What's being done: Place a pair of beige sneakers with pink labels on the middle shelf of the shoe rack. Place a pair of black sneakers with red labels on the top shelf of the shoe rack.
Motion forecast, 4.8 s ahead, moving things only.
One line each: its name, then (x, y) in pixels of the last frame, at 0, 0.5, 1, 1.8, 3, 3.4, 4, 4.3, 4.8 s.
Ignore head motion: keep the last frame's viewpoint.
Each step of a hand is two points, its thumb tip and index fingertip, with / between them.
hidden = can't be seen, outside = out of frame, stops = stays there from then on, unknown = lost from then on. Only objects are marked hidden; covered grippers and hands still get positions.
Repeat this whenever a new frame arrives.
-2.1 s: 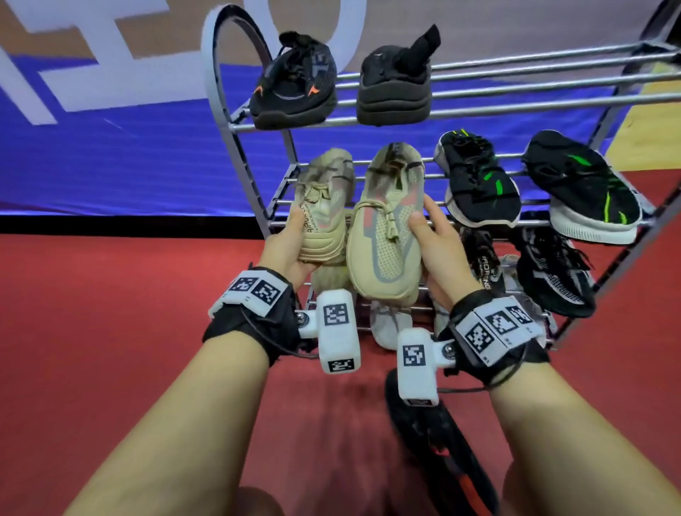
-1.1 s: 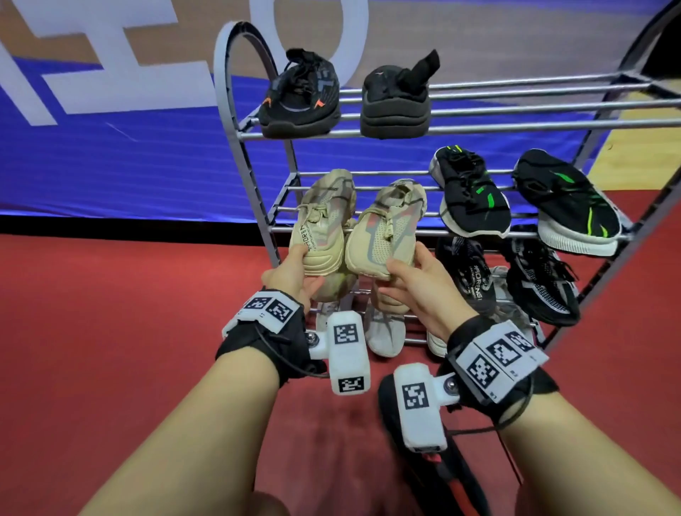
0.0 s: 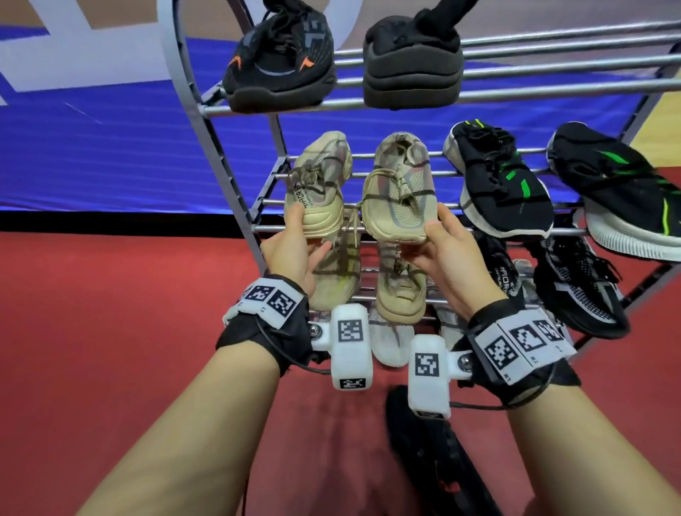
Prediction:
black sneaker with red label: (438, 460) (438, 460) (438, 460) (438, 460) (421, 450) (428, 445) (448, 450) stops
left hand: (305, 202)/(311, 222) (297, 208)/(306, 227) (352, 266)/(353, 273) (517, 337)/(512, 352) (430, 409)/(389, 403) (430, 393)/(392, 398) (450, 397)/(424, 397) (441, 411)/(433, 396) (451, 414)/(427, 393)
right hand: (422, 217)/(410, 203) (429, 213)/(426, 201) (424, 259)/(414, 244) outside/(673, 404) outside outside outside outside (638, 495)/(673, 441)

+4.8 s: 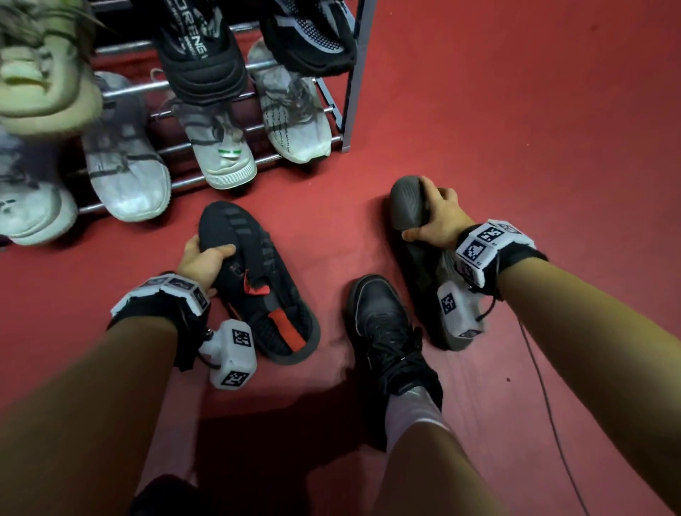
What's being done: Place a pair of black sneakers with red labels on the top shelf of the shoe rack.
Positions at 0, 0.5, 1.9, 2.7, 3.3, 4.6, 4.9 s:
black sneaker with red label: (259, 282) (258, 281) (256, 274) (203, 270) hidden hidden hidden
black sneaker with red label: (428, 263) (446, 256) (492, 249) (492, 181) hidden hidden hidden
left hand: (238, 244)/(217, 236) (236, 243)/(212, 237) (286, 276)/(199, 257) (240, 285)/(195, 249) unknown
right hand: (400, 235)/(422, 180) (440, 248)/(457, 211) (458, 283)/(524, 259) (448, 185)/(488, 187) outside unknown

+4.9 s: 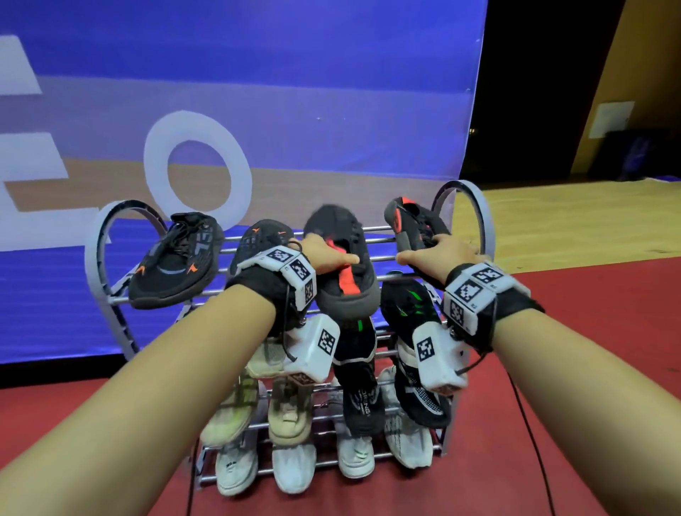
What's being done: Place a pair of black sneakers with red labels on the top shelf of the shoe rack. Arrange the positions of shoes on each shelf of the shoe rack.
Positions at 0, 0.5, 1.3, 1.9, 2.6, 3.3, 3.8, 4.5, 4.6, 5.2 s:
black sneaker with red label: (419, 234) (422, 249) (421, 246) (411, 239) (420, 243) stops
black sneaker with orange marks: (178, 261) (178, 261) (178, 261) (178, 261) (178, 261) (171, 261) (167, 281) (209, 386) (209, 390) (149, 392)
left hand: (357, 253)/(336, 258) (362, 303)/(325, 256) (371, 273)/(323, 235) (304, 285)/(301, 255) (137, 289)/(112, 288) (155, 296)/(142, 285) (107, 383)/(95, 335) (33, 459)/(84, 405) (44, 418)/(83, 405) (162, 402)/(188, 416)
right hand: (395, 259)/(426, 251) (458, 254)/(449, 263) (459, 257)/(442, 254) (417, 267)/(430, 239) (245, 280)/(277, 251) (253, 283)/(279, 264) (295, 339)/(291, 336) (335, 318)/(300, 316) (323, 332)/(286, 342) (225, 414)/(225, 370)

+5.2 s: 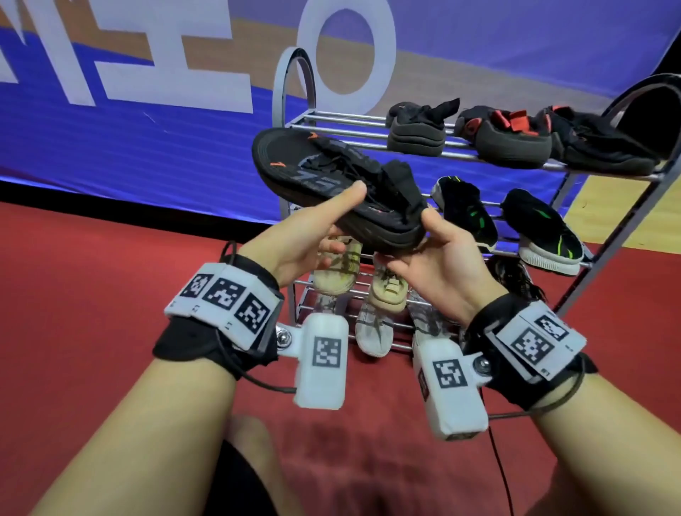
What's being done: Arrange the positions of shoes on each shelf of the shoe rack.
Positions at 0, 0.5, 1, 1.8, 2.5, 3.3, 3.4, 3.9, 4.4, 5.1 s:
black sneaker with red label: (598, 141) (598, 141) (598, 141) (598, 141) (598, 141) (598, 141) (598, 141) (598, 141) (594, 143) (631, 106)
black sneaker with orange marks: (340, 188) (360, 200) (336, 154) (358, 119) (344, 118) stops
left hand: (366, 186)/(372, 213) (347, 232)/(346, 193) (320, 230)/(312, 206) (340, 110)/(354, 114) (359, 134)/(344, 121) (353, 130)/(332, 106) (352, 120)/(324, 96) (485, 130)/(482, 134) (508, 131)/(479, 133) (513, 117)/(478, 97)
right hand: (407, 215)/(392, 197) (386, 212)/(377, 213) (348, 194)/(346, 175) (441, 165)/(451, 145) (417, 144)/(451, 117) (413, 153)/(445, 121) (424, 152)/(446, 120) (586, 150)/(618, 130) (625, 158)/(644, 160) (648, 155)/(666, 131)

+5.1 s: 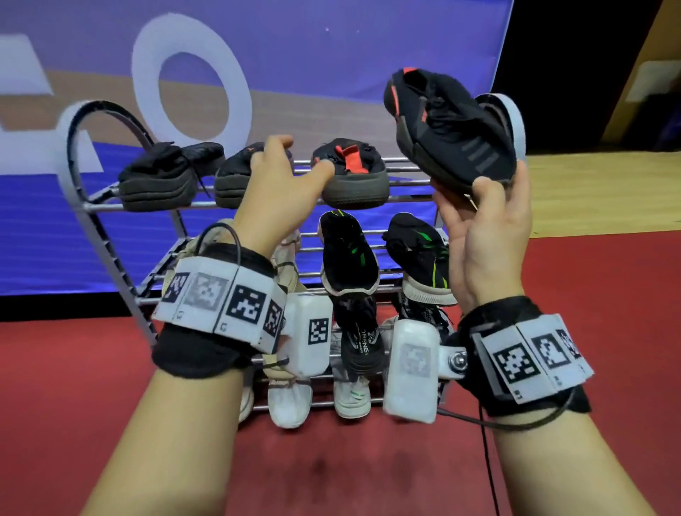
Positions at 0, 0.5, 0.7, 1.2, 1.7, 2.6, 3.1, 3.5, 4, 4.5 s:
black sneaker with red label: (450, 131) (288, 160) (252, 181) (298, 173) (302, 203) (331, 144) (422, 130) (457, 158) (432, 179) (436, 171)
left hand: (328, 159)/(296, 139) (100, 82)/(166, 116) (81, 113)/(112, 136) (122, 105)/(148, 138) (161, 171)/(204, 153) (306, 200)/(289, 146) (341, 159)/(349, 132) (339, 179)/(325, 156) (355, 192)/(325, 158) (357, 192)/(326, 152)
right hand: (466, 184)/(481, 155) (430, 198)/(401, 190) (386, 191)/(350, 186) (375, 204)/(358, 199) (402, 199)/(377, 187) (332, 208)/(348, 195) (419, 201)/(435, 187) (481, 179)/(466, 179) (459, 172)/(448, 187) (459, 169)/(462, 168)

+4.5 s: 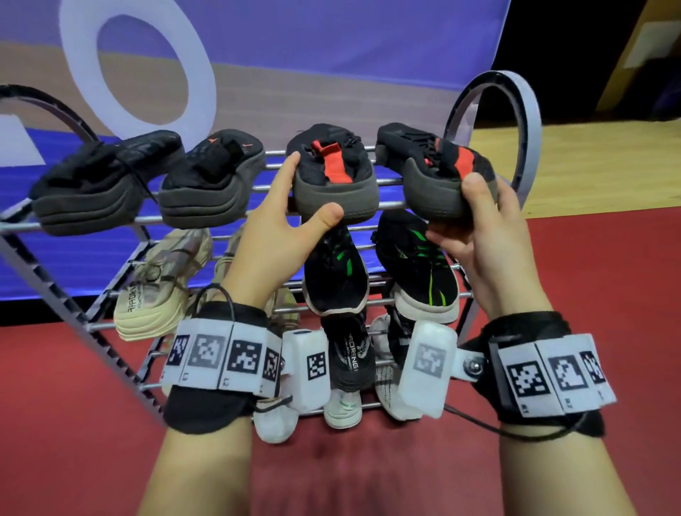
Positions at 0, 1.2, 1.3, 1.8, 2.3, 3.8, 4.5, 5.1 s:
black sneaker with green stripes: (335, 270) (335, 270) (335, 270) (333, 261) (327, 264) (237, 360) (178, 343) (185, 358)
left hand: (338, 204)/(299, 151) (311, 290)/(297, 281) (321, 304)/(301, 300) (334, 294)/(305, 293) (321, 303)/(320, 291) (99, 379)/(127, 369) (92, 362)/(64, 321) (78, 331)/(111, 322)
right hand: (464, 174)/(465, 169) (430, 282)/(451, 271) (432, 294)/(461, 277) (427, 310)/(453, 284) (428, 308)/(455, 284) (335, 306)/(315, 310) (312, 320)/(290, 352) (249, 358)/(228, 362)

